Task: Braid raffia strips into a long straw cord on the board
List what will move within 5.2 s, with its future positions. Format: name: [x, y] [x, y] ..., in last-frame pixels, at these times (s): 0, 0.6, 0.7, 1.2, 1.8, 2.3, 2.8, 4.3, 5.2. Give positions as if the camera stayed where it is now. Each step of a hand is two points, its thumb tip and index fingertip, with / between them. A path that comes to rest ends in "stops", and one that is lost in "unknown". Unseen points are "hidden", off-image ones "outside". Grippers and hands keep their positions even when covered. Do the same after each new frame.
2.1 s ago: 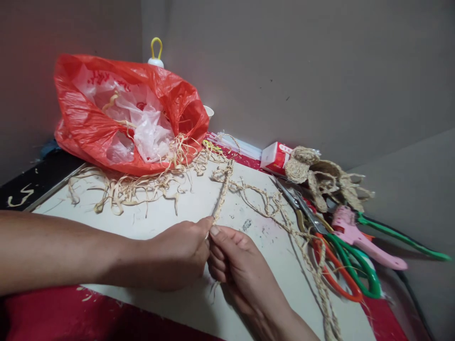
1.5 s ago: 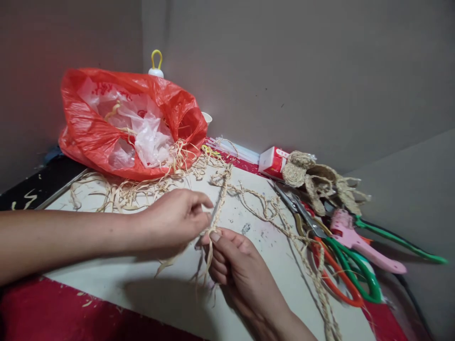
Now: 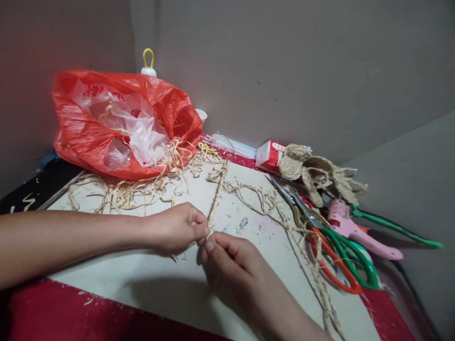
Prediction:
braided raffia cord: [216, 200] [220, 199] [220, 199] [221, 196] [220, 199] [227, 199] stops
left hand: [214, 234]/[203, 245] [221, 238]/[212, 247] [222, 238]/[214, 247] [222, 237]/[218, 255] [217, 238]/[208, 248] [203, 201]/[183, 209] [163, 127]/[162, 132] unknown
right hand: [206, 241]/[204, 266] [195, 277]/[190, 278] [186, 314]/[195, 326] [208, 221]/[211, 244] [211, 225]/[226, 249] [215, 220]/[228, 243] [213, 225]/[227, 244] stops

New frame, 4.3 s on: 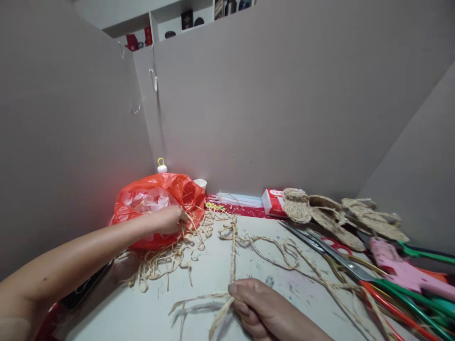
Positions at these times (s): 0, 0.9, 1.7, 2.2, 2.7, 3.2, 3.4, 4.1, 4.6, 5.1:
loose raffia strip: hidden hidden hidden hidden hidden hidden hidden hidden [189, 214] [181, 223]

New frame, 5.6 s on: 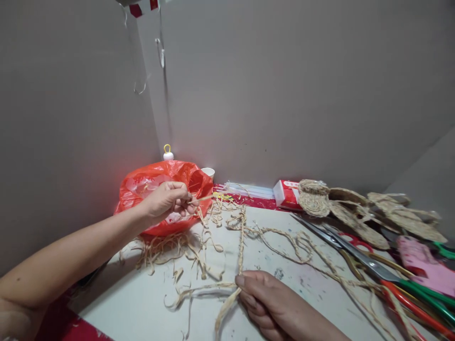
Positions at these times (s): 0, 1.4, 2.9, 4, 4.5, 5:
loose raffia strip: [201, 220] outside [221, 309] [224, 299] [213, 300] hidden
right hand: [232, 274]/[254, 302] [236, 277]/[262, 304] [237, 277]/[255, 301] [238, 281]/[241, 301] [231, 282]/[241, 310] [226, 278]/[246, 311]

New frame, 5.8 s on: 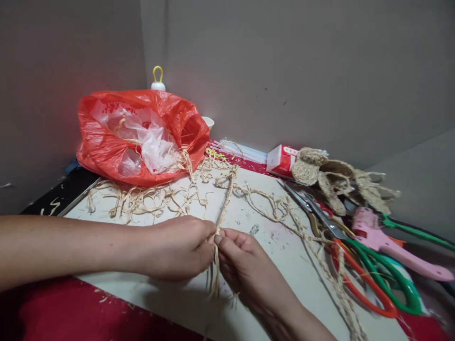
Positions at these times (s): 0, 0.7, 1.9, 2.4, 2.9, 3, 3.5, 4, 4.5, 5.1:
left hand: [211, 246]/[208, 258] [212, 241]/[217, 260] [214, 243]/[207, 254] [221, 247]/[219, 261] [221, 247]/[216, 257] [223, 246]/[218, 255] [221, 245]/[216, 262] [217, 244]/[212, 254] [219, 244]/[211, 255] [214, 247]/[212, 265]
right hand: [210, 231]/[222, 253] [211, 240]/[217, 258] [217, 250]/[225, 276] [216, 269]/[207, 265] [218, 288]/[225, 310] [242, 230]/[239, 245] [216, 234]/[222, 262] [219, 238]/[220, 253] [221, 243]/[231, 261] [210, 232]/[212, 255]

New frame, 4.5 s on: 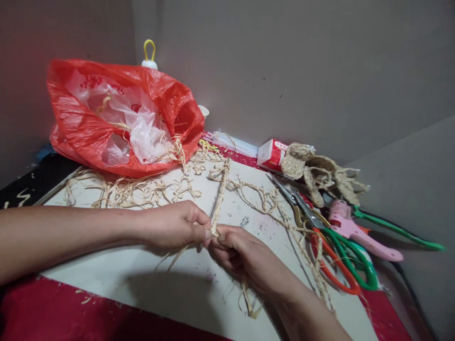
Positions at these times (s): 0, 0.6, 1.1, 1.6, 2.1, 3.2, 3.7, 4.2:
left hand: [213, 238]/[204, 250] [209, 241]/[206, 260] [208, 241]/[212, 251] [201, 222]/[205, 227] [203, 234]/[206, 251] [212, 239]/[201, 254] [216, 244]/[210, 256] [214, 240]/[209, 253]
right hand: [214, 237]/[225, 254] [205, 226]/[206, 249] [207, 228]/[214, 254] [203, 228]/[204, 244] [209, 236]/[211, 254] [198, 249]/[198, 273] [200, 264]/[193, 263] [266, 227]/[264, 257]

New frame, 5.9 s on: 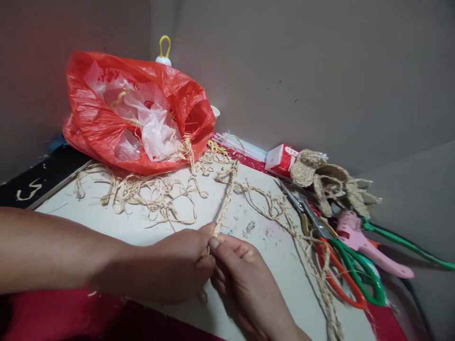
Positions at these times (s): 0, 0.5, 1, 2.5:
left hand: [220, 265]/[222, 262] [213, 243]/[207, 256] [221, 243]/[209, 262] [212, 240]/[206, 245]
right hand: [210, 235]/[216, 262] [213, 237]/[215, 259] [215, 243]/[209, 262] [263, 195]/[263, 202]

